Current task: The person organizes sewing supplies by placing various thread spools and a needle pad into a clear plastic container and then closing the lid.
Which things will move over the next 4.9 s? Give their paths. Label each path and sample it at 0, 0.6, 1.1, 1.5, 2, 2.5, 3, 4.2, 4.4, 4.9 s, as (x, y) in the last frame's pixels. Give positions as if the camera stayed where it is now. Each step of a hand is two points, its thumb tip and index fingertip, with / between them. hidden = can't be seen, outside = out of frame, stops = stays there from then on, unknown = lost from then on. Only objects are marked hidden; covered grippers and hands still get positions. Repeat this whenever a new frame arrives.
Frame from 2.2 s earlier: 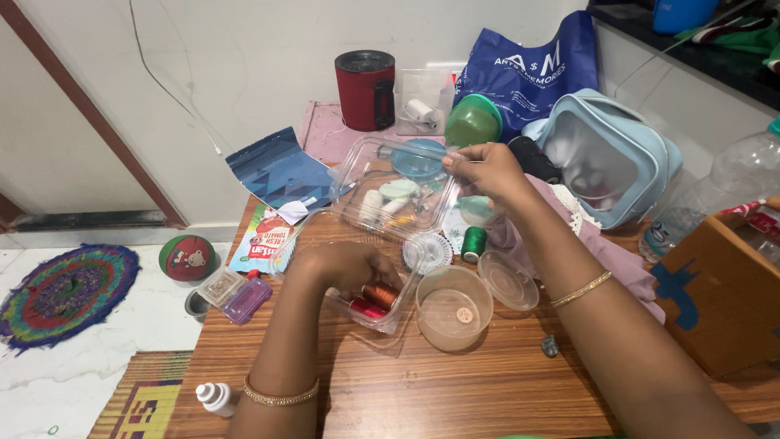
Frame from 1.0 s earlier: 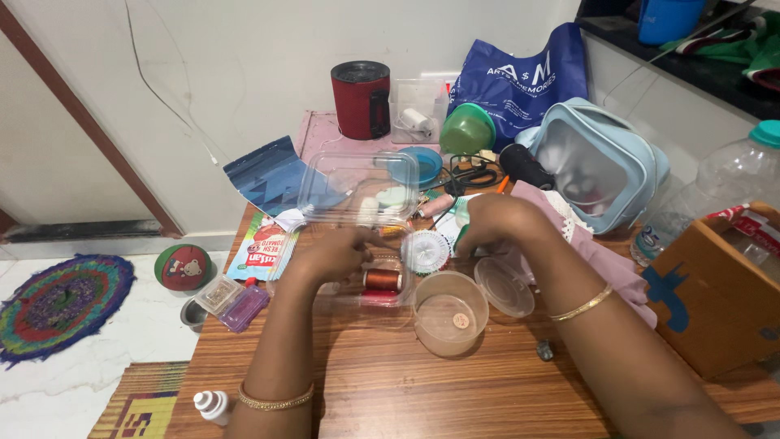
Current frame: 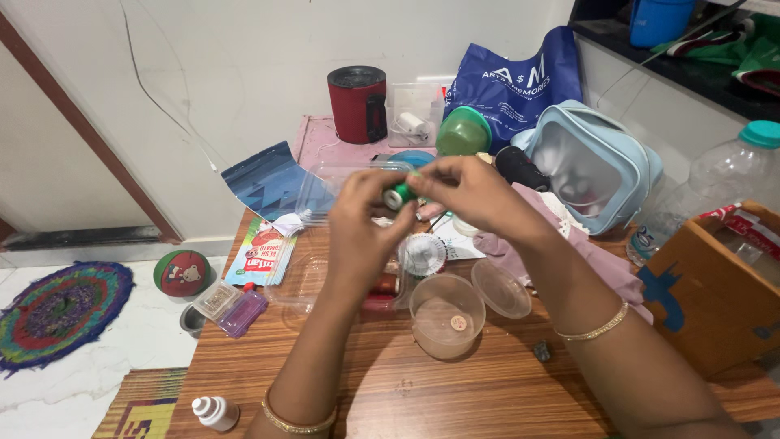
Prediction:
green thread spool: (400, 195) (320, 163) (282, 164) (376, 167) (374, 193) (424, 198) (415, 127) (390, 148) (405, 209) (400, 186)
left hand: (415, 206)/(404, 178) (307, 171)/(299, 167) (271, 173)/(266, 172) (366, 181)/(354, 166) (374, 204)/(362, 180) (414, 207)/(413, 183) (392, 123)/(404, 116) (374, 132)/(385, 132) (402, 193)/(410, 193) (388, 167)/(396, 167)
right hand: (412, 181)/(410, 184) (397, 215)/(397, 225) (474, 200)/(480, 209) (424, 173)/(416, 152) (411, 189)/(409, 189) (445, 129)/(435, 139) (429, 167)/(427, 181) (401, 194)/(403, 208) (420, 175)/(418, 189) (407, 190)/(408, 201)

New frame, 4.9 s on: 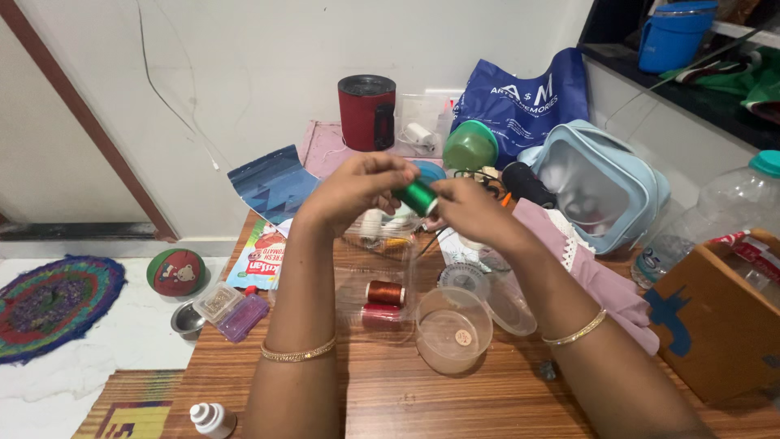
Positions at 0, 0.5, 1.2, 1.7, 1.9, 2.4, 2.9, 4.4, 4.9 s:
clear plastic hinged container: (363, 257) (363, 257) (363, 257) (363, 257) (356, 256) (357, 247) (356, 242) (361, 249) (361, 249)
green thread spool: (417, 196) (391, 205) (375, 278) (387, 277) (394, 276) (388, 259) stops
pale pink thread spool: (442, 220) (442, 220) (442, 220) (442, 220) (442, 220) (442, 220) (443, 215) (419, 146) (394, 139)
left hand: (408, 177)/(414, 178) (396, 185)/(406, 187) (373, 268)/(384, 266) (387, 264)/(376, 274) (396, 266)/(370, 281) (382, 259)/(363, 269) (382, 248)/(363, 262) (426, 150)/(415, 151) (377, 122)/(386, 149)
right hand: (423, 200)/(422, 212) (412, 205)/(418, 205) (444, 190)/(447, 193) (452, 186)/(456, 195) (458, 184)/(465, 191) (447, 202)/(448, 203) (451, 223)/(439, 201) (429, 189)/(423, 192) (492, 213)/(497, 190)

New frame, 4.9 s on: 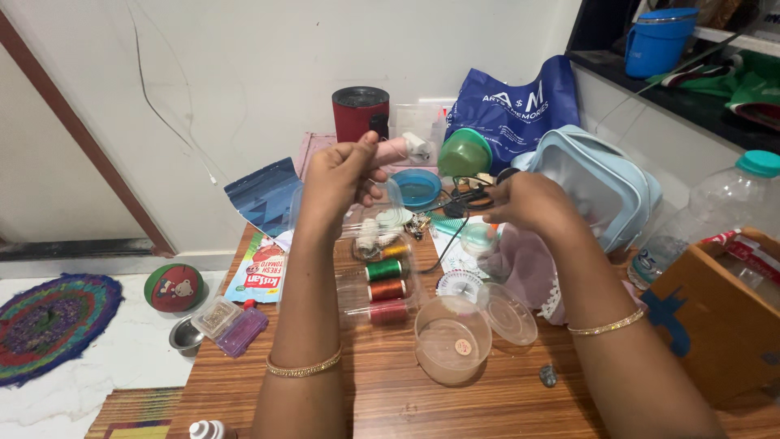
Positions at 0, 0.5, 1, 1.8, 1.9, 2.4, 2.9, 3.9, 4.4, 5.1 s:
pale pink thread spool: (388, 151) (395, 159) (417, 158) (427, 170) (429, 190) (412, 229) (386, 241) (396, 256) stops
left hand: (370, 135)/(380, 161) (388, 155)/(387, 161) (403, 153)/(406, 154) (420, 175)/(416, 162) (430, 194)/(428, 178) (388, 238)/(399, 220) (393, 246)/(367, 235) (397, 255)/(376, 223) (396, 251)/(370, 215) (402, 258)/(369, 213)
right hand: (487, 221)/(491, 198) (414, 188)/(406, 201) (416, 212)/(419, 212) (435, 201)/(433, 215) (443, 197)/(440, 212) (444, 193)/(445, 207) (443, 196)/(443, 210) (418, 233)/(415, 228) (411, 254)/(406, 236) (414, 256)/(413, 243)

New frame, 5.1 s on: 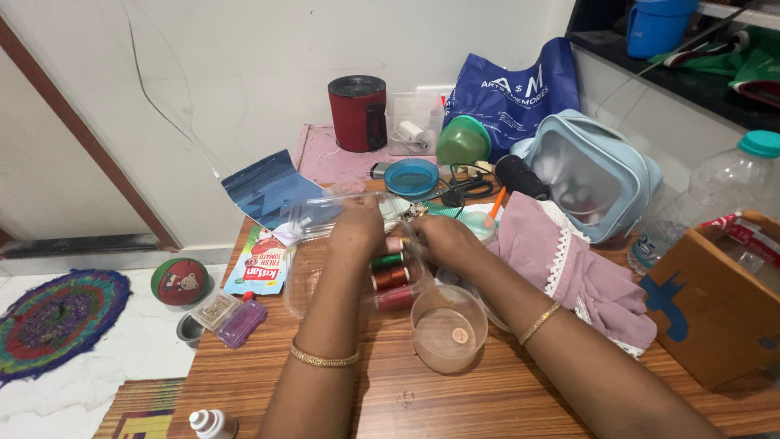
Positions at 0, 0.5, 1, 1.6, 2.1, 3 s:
yellow thread spool: hidden (408, 213) (401, 207) (390, 185) (378, 252) (382, 261)
left hand: (398, 249)/(365, 204) (391, 254)/(359, 204) (353, 230)/(361, 222) (392, 209)/(394, 189) (364, 228)/(365, 225) (353, 268)/(349, 266)
right hand: (410, 247)/(409, 233) (421, 217)/(419, 207) (414, 206)/(414, 197) (414, 190)/(405, 180) (397, 245)/(385, 236) (401, 257)/(395, 250)

